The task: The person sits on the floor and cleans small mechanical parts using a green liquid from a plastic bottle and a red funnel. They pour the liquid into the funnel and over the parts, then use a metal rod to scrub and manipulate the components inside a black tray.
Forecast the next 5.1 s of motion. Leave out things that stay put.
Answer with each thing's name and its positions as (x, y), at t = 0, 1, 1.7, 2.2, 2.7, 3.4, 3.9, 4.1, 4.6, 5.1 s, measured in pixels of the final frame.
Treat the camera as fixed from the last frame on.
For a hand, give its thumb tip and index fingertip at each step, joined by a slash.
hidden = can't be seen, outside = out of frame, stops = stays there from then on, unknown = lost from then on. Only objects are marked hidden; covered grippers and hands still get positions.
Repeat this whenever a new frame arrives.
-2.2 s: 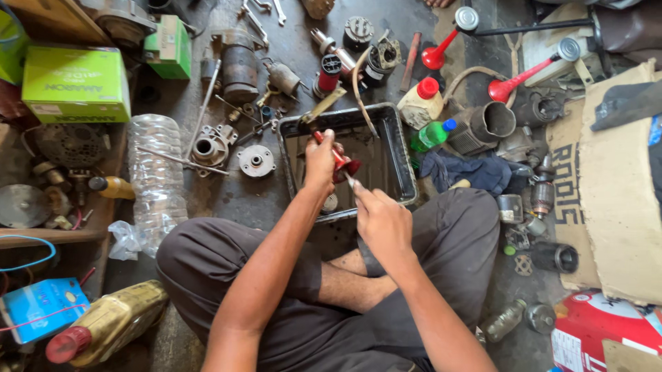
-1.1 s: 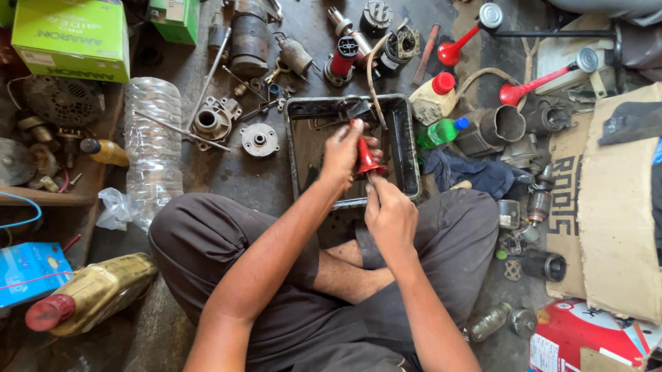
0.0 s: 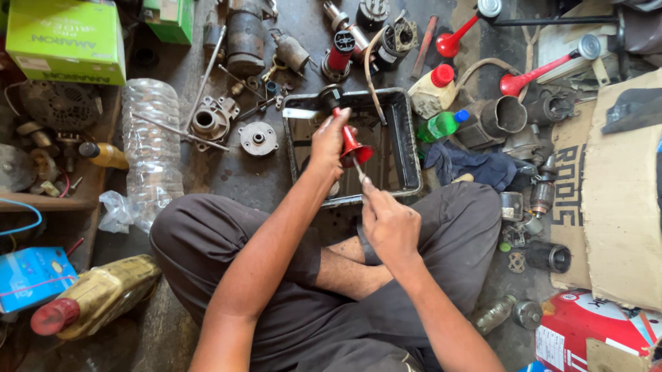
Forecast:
red trumpet horn with metal cap and bracket: (348, 136) (332, 123) (352, 135) (345, 132) (344, 111) (370, 133) (372, 127) (373, 127) (376, 141) (383, 140)
dirty white toothbrush: (364, 179) (375, 178) (378, 175) (373, 185) (410, 184) (404, 185) stops
green plastic bottle with blue cap: (440, 126) (440, 126) (440, 126) (440, 126) (440, 126) (450, 130) (474, 159) (451, 190) (465, 182) (456, 182)
left hand: (346, 109)/(348, 112) (321, 107)/(323, 112) (354, 110)/(351, 108) (341, 108)/(344, 105) (352, 114)/(344, 102) (371, 141)/(373, 120) (377, 141)/(375, 121) (368, 141)/(366, 111) (394, 154)/(384, 121) (395, 155)/(385, 116)
right hand: (370, 196)/(369, 181) (379, 184)/(380, 176) (374, 175)/(373, 164) (370, 184)/(371, 173) (409, 194)/(413, 185) (432, 141)/(462, 127) (472, 168)/(469, 157) (443, 204)/(448, 187) (459, 195)/(483, 178) (453, 185)/(476, 173)

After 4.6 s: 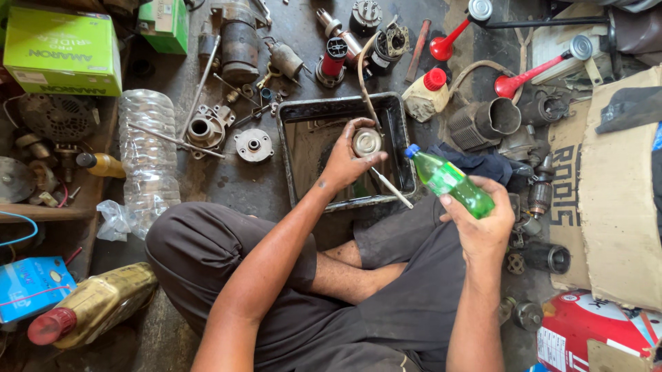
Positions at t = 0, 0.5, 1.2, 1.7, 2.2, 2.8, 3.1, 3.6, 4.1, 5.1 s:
red trumpet horn with metal cap and bracket: (365, 145) (371, 144) (369, 148) (372, 150) (371, 176) (370, 168) (382, 172) (382, 172) (382, 172) hidden
green plastic bottle with blue cap: (451, 183) (443, 183) (433, 184) (428, 186) (442, 195) (441, 184) (446, 181) (428, 189) (438, 191) (447, 189)
left hand: (384, 157)/(372, 125) (384, 158)/(373, 119) (377, 163)/(373, 132) (376, 169)/(372, 134) (375, 145)/(372, 142) (366, 135)/(370, 152) (342, 120)/(385, 150) (356, 128)/(388, 142) (356, 127)/(365, 164) (349, 124)/(394, 135)
right hand: (447, 196)/(470, 178) (441, 186)/(463, 173) (430, 186)/(452, 175) (426, 188)/(448, 177) (440, 195)/(460, 184) (445, 188)/(462, 175) (474, 184)/(446, 174) (421, 189)/(440, 179) (429, 186)/(447, 179) (439, 184)/(456, 178)

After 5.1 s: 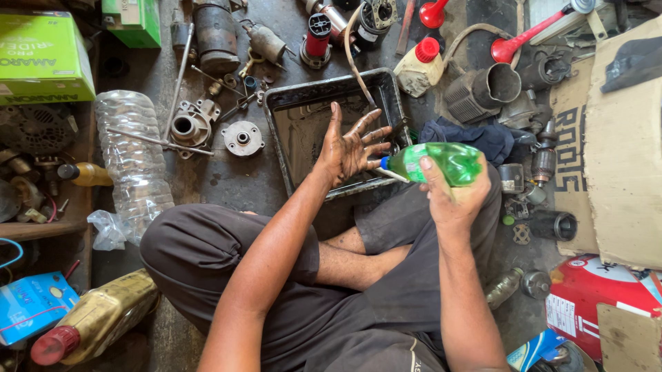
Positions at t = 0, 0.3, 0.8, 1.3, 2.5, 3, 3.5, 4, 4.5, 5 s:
red trumpet horn with metal cap and bracket: hidden hidden (374, 152) (363, 139) (366, 129) (377, 133) (379, 137) (391, 133) (392, 149) (399, 151)
green plastic bottle with blue cap: (434, 164) (427, 166) (457, 157) (471, 161) (453, 141) (458, 144) (469, 154) (468, 159) (466, 157) (478, 151)
left hand: (330, 104)/(380, 111) (333, 107)/(380, 112) (367, 154)/(375, 137) (388, 153)/(372, 127) (400, 155)/(389, 111) (396, 155)/(383, 114) (393, 152)/(380, 117) (379, 155)/(374, 125) (375, 154)/(383, 121) (390, 160)/(389, 128)
right hand: (426, 159)/(444, 151) (421, 161)/(439, 153) (444, 152)/(467, 147) (464, 155)/(493, 150) (445, 134)/(474, 122) (452, 141)/(481, 131) (461, 147)/(490, 142) (459, 154)/(487, 148) (460, 152)/(486, 145) (475, 148)/(504, 147)

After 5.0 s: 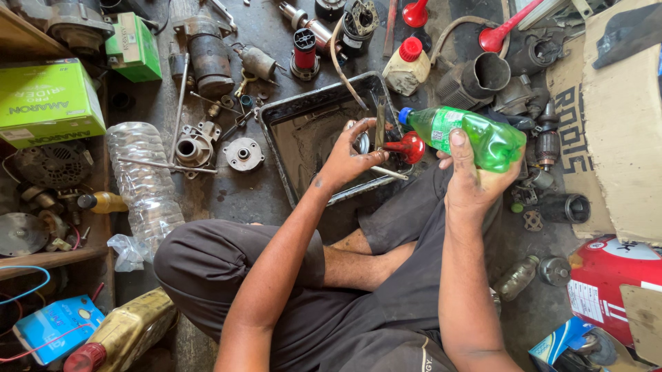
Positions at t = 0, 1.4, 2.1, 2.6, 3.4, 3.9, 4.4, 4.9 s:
red trumpet horn with metal cap and bracket: (391, 146) (390, 146) (387, 142) (371, 153) (370, 137) (367, 134) (348, 125) (335, 119)
green plastic bottle with blue cap: (463, 135) (462, 144) (458, 153) (458, 151) (448, 149) (443, 149) (442, 135) (427, 140)
left hand: (386, 156)/(381, 125) (383, 162)/(391, 123) (377, 160)/(376, 113) (373, 140)/(363, 113) (363, 138)/(350, 113) (357, 136)/(349, 108) (337, 127)/(335, 89) (326, 123)/(325, 80)
right hand: (459, 132)/(490, 127) (455, 142)/(481, 140) (447, 149)/(470, 144) (445, 149)/(470, 144) (435, 148)/(458, 146) (431, 148)/(453, 144) (429, 132)/(452, 121) (415, 137)/(438, 127)

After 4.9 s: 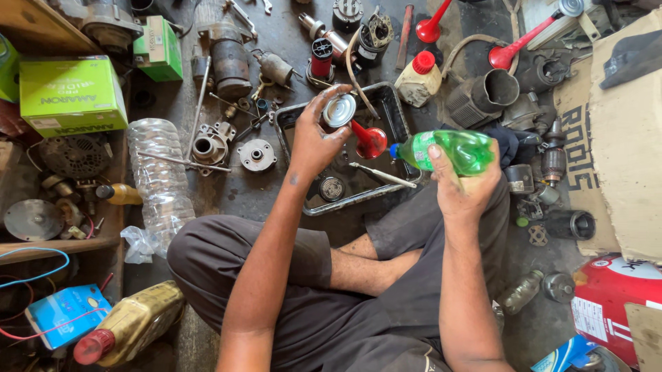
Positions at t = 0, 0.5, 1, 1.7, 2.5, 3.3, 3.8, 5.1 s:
red trumpet horn with metal cap and bracket: (355, 126) (355, 130) (356, 130) (363, 133) (354, 137) (359, 137) (371, 140) (369, 136)
green plastic bottle with blue cap: (445, 151) (451, 150) (445, 154) (458, 157) (461, 158) (451, 162) (454, 162) (467, 158)
left hand: (346, 130)/(347, 89) (346, 131)/(346, 90) (348, 130)/(342, 93) (370, 147)/(372, 114) (369, 154)/(380, 122) (369, 152)/(378, 121) (373, 153)/(377, 122) (385, 155)/(374, 100)
right hand: (433, 147)/(457, 139) (440, 145)/(464, 138) (433, 151)/(455, 145) (448, 155)/(477, 149) (450, 155)/(481, 152) (443, 159)/(469, 153) (443, 159)/(469, 152) (461, 156)/(484, 149)

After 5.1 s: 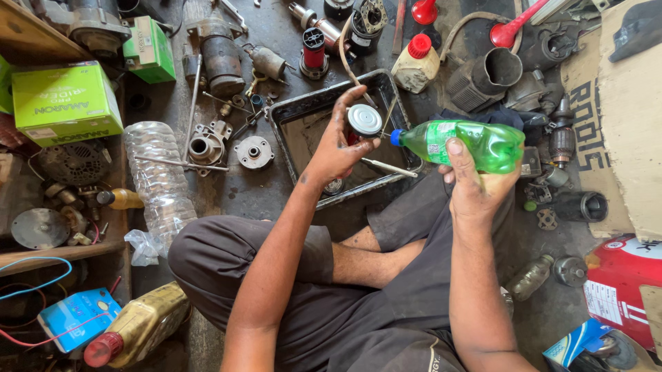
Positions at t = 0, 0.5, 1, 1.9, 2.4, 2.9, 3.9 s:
red trumpet horn with metal cap and bracket: (360, 126) (350, 137) (349, 124) (360, 146) (360, 145) (358, 143) (351, 133)
green plastic bottle with blue cap: (460, 144) (461, 134) (466, 134) (445, 146) (444, 145) (433, 154) (432, 155)
left hand: (377, 145)/(362, 88) (379, 134)/(357, 93) (369, 121)/(352, 95) (337, 104)/(364, 114) (337, 103)/(364, 114) (334, 102)/(363, 111) (333, 105)/(345, 98)
right hand: (454, 142)/(478, 133) (473, 134)/(466, 122) (463, 135)/(468, 111) (431, 144)/(435, 137) (429, 142)/(433, 136) (420, 151)/(423, 146) (416, 151)/(419, 147)

